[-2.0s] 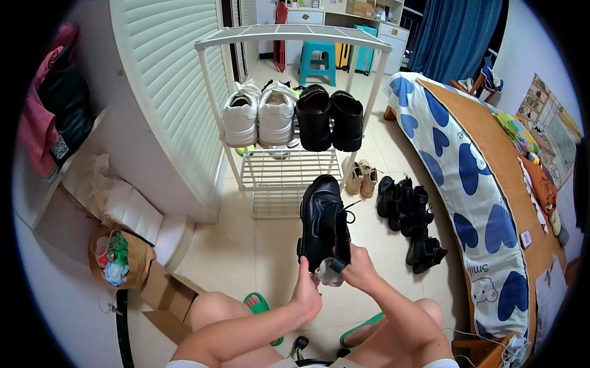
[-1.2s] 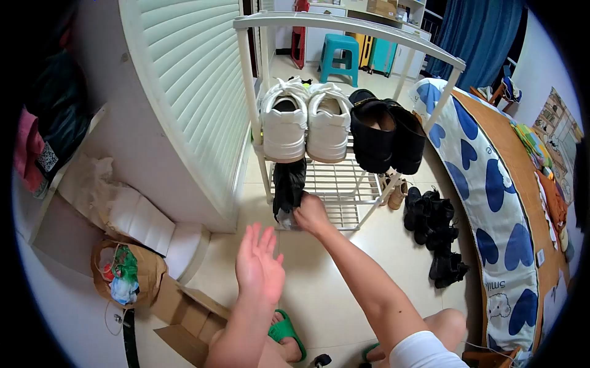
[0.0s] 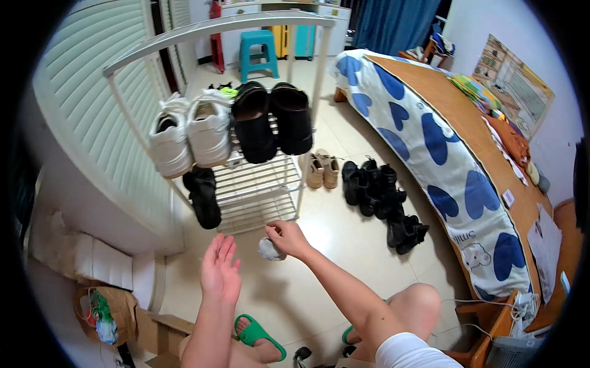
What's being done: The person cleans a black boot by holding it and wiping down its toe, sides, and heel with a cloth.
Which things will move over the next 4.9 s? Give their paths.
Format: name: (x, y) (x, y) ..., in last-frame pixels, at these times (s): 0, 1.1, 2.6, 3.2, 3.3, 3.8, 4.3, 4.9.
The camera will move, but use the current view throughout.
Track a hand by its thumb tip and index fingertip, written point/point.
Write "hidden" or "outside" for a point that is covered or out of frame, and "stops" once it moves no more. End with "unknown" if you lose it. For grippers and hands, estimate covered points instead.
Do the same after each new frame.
black lace-up boot: (350, 182) (354, 179) (317, 265) (319, 271) (320, 271) (301, 241) (321, 264) (320, 232)
gray cloth: (270, 249) (353, 202) (314, 292) (313, 296) (316, 296) (311, 294) (365, 235) (334, 255)
left hand: (213, 240)/(222, 234) (302, 256)/(303, 257) (310, 275)/(312, 278) (308, 280)/(310, 282) (316, 277)/(315, 283) (303, 254)/(306, 258) (302, 257)/(329, 257) (283, 248)/(315, 243)
right hand: (267, 228)/(268, 226) (362, 194)/(360, 191) (319, 277)/(324, 277) (320, 280)/(321, 283) (321, 278)/(322, 281) (310, 276)/(315, 275) (366, 231)/(363, 221) (330, 283)/(320, 261)

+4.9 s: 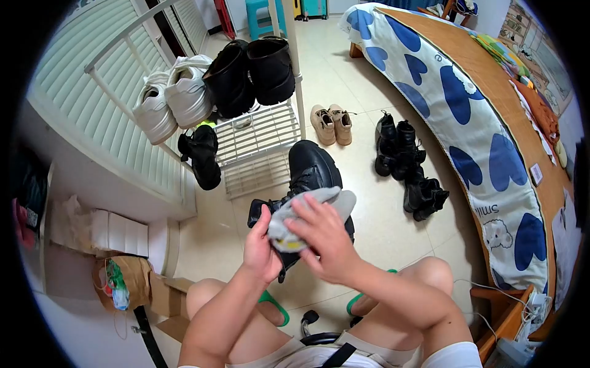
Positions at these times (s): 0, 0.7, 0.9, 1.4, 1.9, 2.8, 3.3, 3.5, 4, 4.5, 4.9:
black lace-up boot: (309, 189) (298, 192) (305, 187) (306, 183) (299, 191) (292, 199) (298, 208) (297, 202) (295, 185) (288, 183) (275, 197)
gray cloth: (309, 214) (292, 234) (290, 217) (291, 222) (304, 222) (313, 209) (335, 168) (368, 161) (297, 225) (303, 218) (307, 205)
left hand: (256, 205)/(294, 201) (231, 209)/(291, 212) (232, 208)/(293, 206) (232, 209)/(292, 209) (268, 240)/(270, 218) (252, 237)/(267, 215) (254, 228)/(277, 205) (256, 215)/(279, 199) (256, 196)/(296, 196) (248, 199)/(284, 192) (246, 199)/(282, 188)
right hand: (306, 247)/(289, 220) (294, 268)/(267, 250) (298, 240)/(270, 219) (299, 249)/(273, 223) (311, 245)/(293, 225) (319, 237)/(304, 214) (353, 184)/(344, 158) (379, 169)/(377, 146) (297, 258)/(277, 235) (309, 245)/(297, 217) (309, 232)/(301, 206)

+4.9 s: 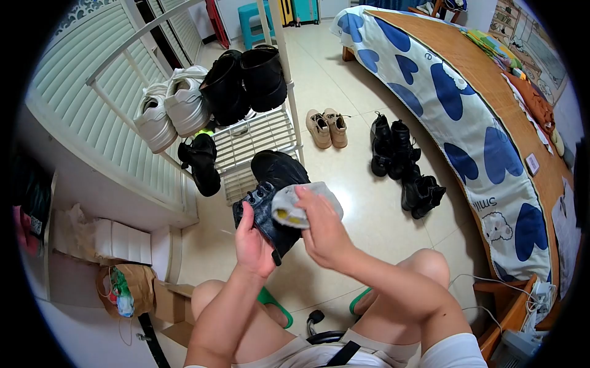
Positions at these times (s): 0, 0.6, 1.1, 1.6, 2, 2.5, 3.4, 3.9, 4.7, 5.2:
black lace-up boot: (272, 198) (272, 209) (263, 220) (301, 253) (301, 248) (291, 235) (312, 195) (282, 228) (294, 227) (288, 234)
gray cloth: (302, 204) (317, 188) (298, 229) (316, 235) (318, 235) (313, 207) (291, 221) (299, 213) (317, 179) (312, 216)
left hand: (245, 201)/(278, 190) (229, 208)/(259, 195) (227, 221)/(259, 209) (296, 249)/(296, 247) (294, 223)/(307, 235) (270, 211)/(301, 205) (256, 211)/(285, 202) (254, 212)/(286, 202) (257, 212)/(289, 209) (256, 208)/(284, 211)
right hand: (305, 230)/(297, 206) (334, 204)/(324, 182) (310, 241)/(300, 217) (330, 241)/(320, 231) (332, 235)/(321, 231) (312, 227)/(302, 199) (294, 246)/(274, 214) (302, 235)/(283, 204) (323, 194)/(322, 185) (317, 235)/(316, 215)

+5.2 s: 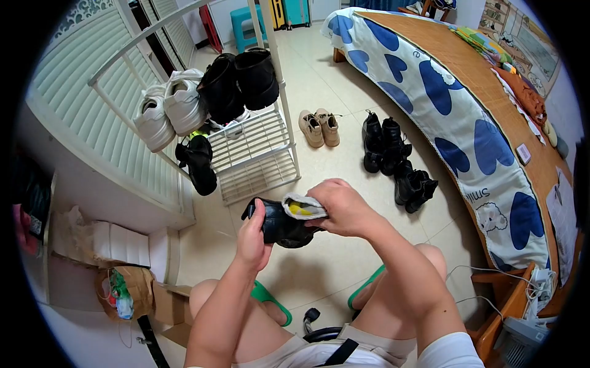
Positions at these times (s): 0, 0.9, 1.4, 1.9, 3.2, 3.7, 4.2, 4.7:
black lace-up boot: (283, 224) (300, 217) (286, 219) (275, 208) (289, 229) (300, 224) (304, 246) (291, 212)
gray cloth: (305, 207) (338, 169) (322, 193) (306, 210) (317, 202) (345, 176) (289, 203) (357, 148)
left hand: (252, 200)/(279, 203) (295, 230)/(299, 226) (284, 221)/(289, 220) (278, 218)/(285, 217) (298, 234)/(299, 229) (297, 230)/(300, 226) (306, 241)/(299, 215) (286, 207)/(293, 210)
right hand: (311, 225)/(309, 206) (328, 189)/(328, 182) (335, 201)/(326, 176) (315, 236)/(299, 212) (325, 215)/(309, 203) (346, 182)/(342, 159) (302, 225)/(277, 196) (372, 141)/(362, 129)

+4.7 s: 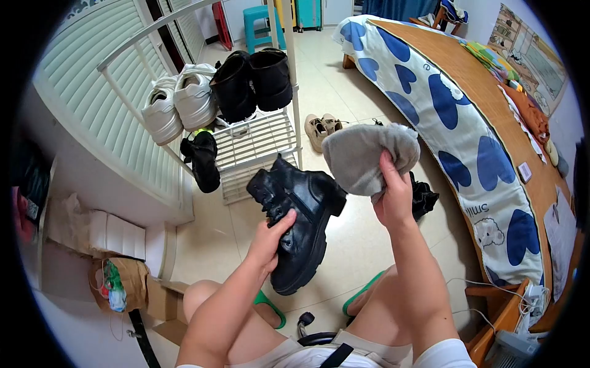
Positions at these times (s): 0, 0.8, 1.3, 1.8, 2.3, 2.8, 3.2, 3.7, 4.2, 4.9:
black lace-up boot: (298, 216) (274, 208) (270, 207) (277, 213) (285, 216) (275, 214) (270, 208) (268, 213) (273, 214) (278, 213)
gray cloth: (369, 158) (293, 206) (294, 203) (304, 194) (316, 184) (323, 190) (303, 228) (302, 222) (310, 211) (312, 213)
left hand: (293, 212)/(299, 214) (260, 203)/(285, 201) (254, 202)/(277, 195) (259, 204)/(283, 199) (252, 203)/(279, 197) (242, 200)/(273, 195) (234, 200)/(266, 194) (236, 200)/(263, 194) (244, 203)/(268, 199) (248, 204)/(273, 204)
right hand: (385, 152)/(375, 139) (300, 235)/(284, 198) (306, 233)/(288, 194) (315, 220)/(302, 184) (329, 201)/(318, 170) (328, 205)/(324, 186) (311, 252)/(299, 239) (311, 248)/(301, 239) (317, 234)/(306, 225) (317, 234)/(310, 227)

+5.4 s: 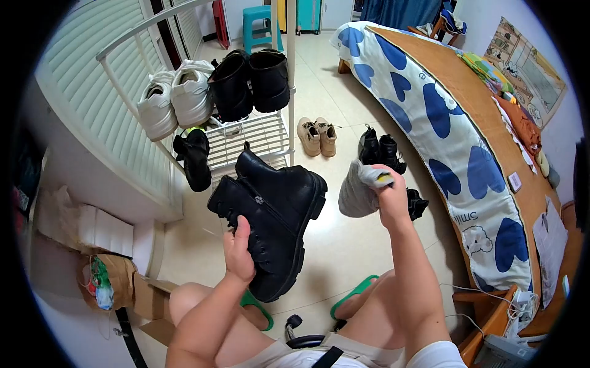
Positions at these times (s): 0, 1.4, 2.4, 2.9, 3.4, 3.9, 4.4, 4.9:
black lace-up boot: (272, 216) (274, 210) (270, 212) (262, 210) (242, 196) (257, 202) (242, 199) (242, 199)
gray cloth: (361, 188) (327, 208) (322, 219) (337, 190) (274, 234) (287, 235) (280, 251) (284, 244)
left hand: (239, 214)/(263, 214) (248, 213)/(269, 222) (245, 212)/(264, 217) (230, 201)/(255, 200) (212, 195)/(239, 190) (230, 200)/(256, 195) (211, 193)/(232, 186) (211, 193)/(233, 187)
right hand: (366, 181)/(364, 170) (317, 198)/(317, 189) (311, 208)/(310, 202) (337, 187)/(339, 177) (293, 280)/(276, 254) (285, 240)/(294, 212) (292, 276)/(280, 264) (292, 257)/(279, 237)

